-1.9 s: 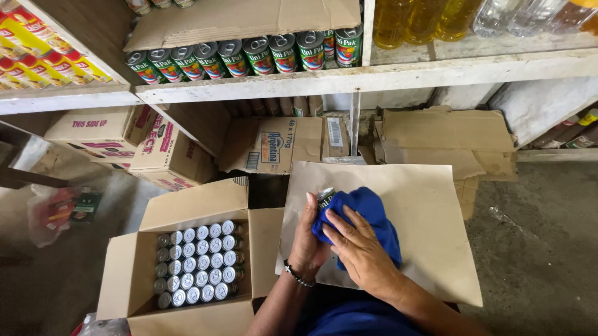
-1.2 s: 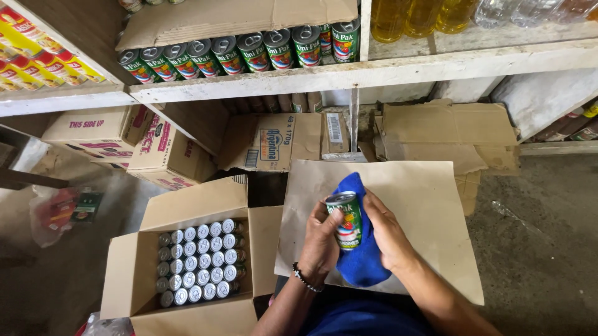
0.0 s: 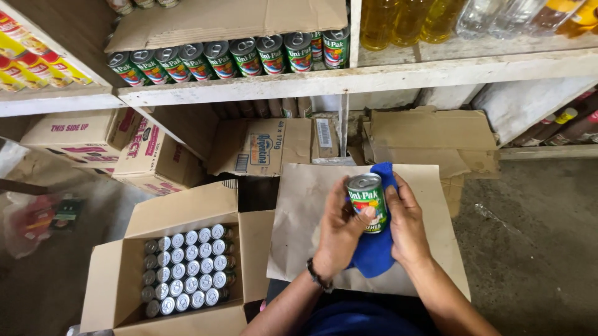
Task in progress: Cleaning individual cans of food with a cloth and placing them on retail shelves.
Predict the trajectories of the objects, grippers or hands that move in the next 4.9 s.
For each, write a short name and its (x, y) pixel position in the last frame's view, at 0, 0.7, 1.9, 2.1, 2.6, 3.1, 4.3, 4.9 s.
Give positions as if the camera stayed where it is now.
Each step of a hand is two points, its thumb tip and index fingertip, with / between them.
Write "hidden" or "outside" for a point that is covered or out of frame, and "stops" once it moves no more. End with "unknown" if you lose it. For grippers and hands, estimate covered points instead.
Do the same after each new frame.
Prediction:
green Uni-Pak can: (367, 203) (337, 192) (340, 192) (342, 193) (348, 182) (281, 102) hidden hidden
blue cloth: (376, 241) (355, 232) (362, 239) stops
left hand: (377, 212)/(350, 177) (328, 180)/(336, 182) (320, 176)/(337, 179) (319, 182)/(344, 180) (358, 200)/(339, 168) (292, 130)/(274, 110) (196, 21)/(186, 11) (188, 16)/(176, 3)
right hand: (391, 187)/(388, 170) (363, 209)/(368, 181) (351, 220)/(347, 191) (349, 222)/(353, 189) (341, 215)/(363, 166) (287, 122)/(293, 87) (217, 25)/(212, 14) (219, 18)/(213, 1)

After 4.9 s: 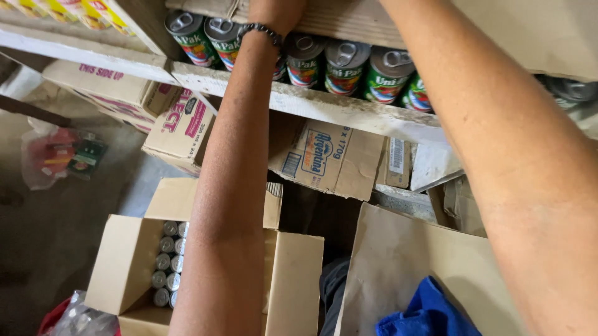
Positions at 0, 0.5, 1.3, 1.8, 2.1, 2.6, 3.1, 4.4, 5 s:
blue cloth: (425, 315) (425, 315) outside outside outside outside outside outside outside
green Uni-Pak can: (236, 295) (236, 295) (236, 295) (236, 295) (236, 295) (231, 287) (227, 295) outside outside
left hand: outside (400, 165)/(403, 164) (401, 270)/(408, 244) (248, 266)/(247, 259) (227, 293)/(222, 290) (239, 285)/(227, 278) (232, 289)/(226, 287) outside outside
right hand: (345, 15)/outside (439, 167)/(459, 128) outside outside outside outside outside outside outside

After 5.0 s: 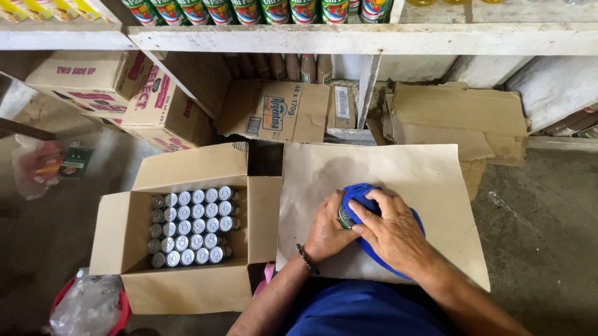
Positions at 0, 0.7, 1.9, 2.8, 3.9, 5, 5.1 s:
blue cloth: (372, 213) (382, 221) (371, 234) (390, 234) (383, 238) stops
right hand: (355, 227)/(350, 201) (355, 240)/(351, 228) (348, 227)/(353, 192) (366, 221)/(358, 200) (370, 232)/(359, 217) (371, 220)/(359, 208) (364, 222)/(351, 209)

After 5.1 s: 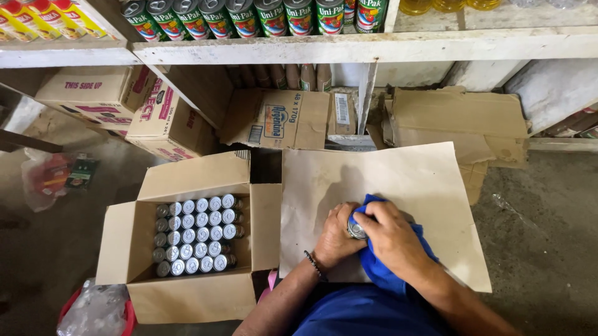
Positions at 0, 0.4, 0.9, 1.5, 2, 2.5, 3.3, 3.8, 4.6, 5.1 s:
blue cloth: (385, 248) (382, 243) (385, 241) (386, 246) (381, 235) (386, 229) (388, 240) (383, 231) (393, 242) (382, 219)
green Uni-Pak can: (358, 225) (358, 225) (365, 225) (360, 228) (351, 222) (348, 217) (345, 217) (347, 225) (356, 217) (342, 199)
left hand: (368, 237)/(361, 210) (369, 237)/(362, 210) (370, 236)/(364, 208) (369, 240)/(364, 213) (368, 233)/(355, 204) (362, 228)/(354, 199) (361, 231)/(350, 201) (362, 236)/(356, 212) (335, 188)/(360, 188) (320, 186)/(345, 185)
right hand: (365, 228)/(353, 215) (370, 235)/(351, 227) (382, 237)/(379, 229) (380, 241)/(375, 241) (365, 240)/(354, 218) (362, 240)/(350, 219) (372, 230)/(359, 211) (362, 236)/(343, 218) (381, 208)/(371, 189) (355, 245)/(341, 221)

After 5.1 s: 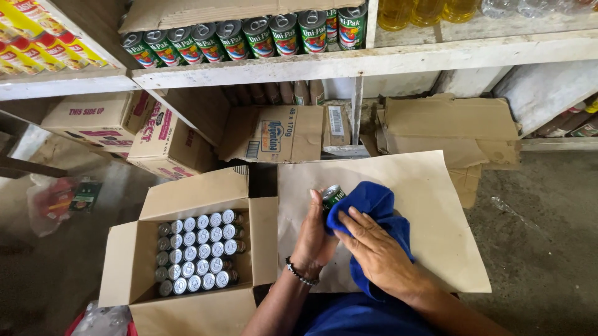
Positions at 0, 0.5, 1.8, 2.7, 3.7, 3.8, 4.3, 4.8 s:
blue cloth: (374, 222) (366, 221) (369, 236) (365, 227) (358, 233) (359, 244) (356, 249) (350, 241)
green Uni-Pak can: (334, 205) (328, 208) (338, 225) (332, 228) (333, 225) (338, 222) (337, 222) (330, 224)
left hand: (312, 194)/(337, 192) (306, 196)/(331, 196) (315, 200)/(348, 204) (312, 204)/(327, 204) (314, 200)/(334, 202) (316, 202)/(340, 204) (317, 202)/(336, 208) (306, 200)/(330, 216)
right hand: (349, 250)/(334, 227) (340, 253)/(325, 231) (350, 220)/(342, 199) (337, 234)/(325, 212) (341, 232)/(328, 209) (350, 215)/(345, 191) (350, 215)/(345, 193) (341, 233)/(328, 210)

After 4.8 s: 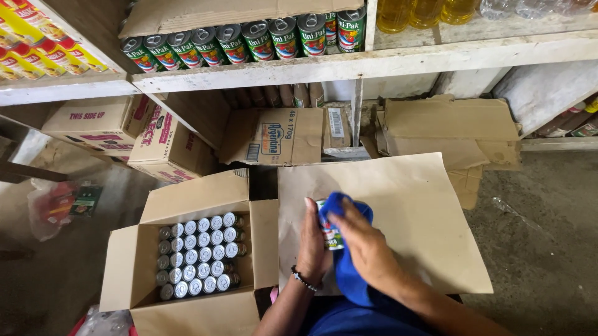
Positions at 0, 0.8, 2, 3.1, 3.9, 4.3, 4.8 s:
blue cloth: (350, 243) (360, 223) (345, 238) (342, 240) (347, 250) (347, 259) (343, 261)
green Uni-Pak can: (331, 226) (326, 207) (318, 211) (317, 206) (329, 223) (320, 206) (312, 200)
left hand: (306, 202)/(330, 218) (301, 199)/(334, 195) (295, 202)/(317, 202) (299, 197)/(309, 214) (316, 203)/(329, 209) (319, 202)/(306, 187) (301, 200)/(312, 195)
right hand: (342, 235)/(329, 212) (339, 244)/(322, 224) (335, 251)/(319, 235) (336, 245)/(321, 227) (346, 219)/(337, 200) (350, 224)/(337, 213) (342, 235)/(333, 213)

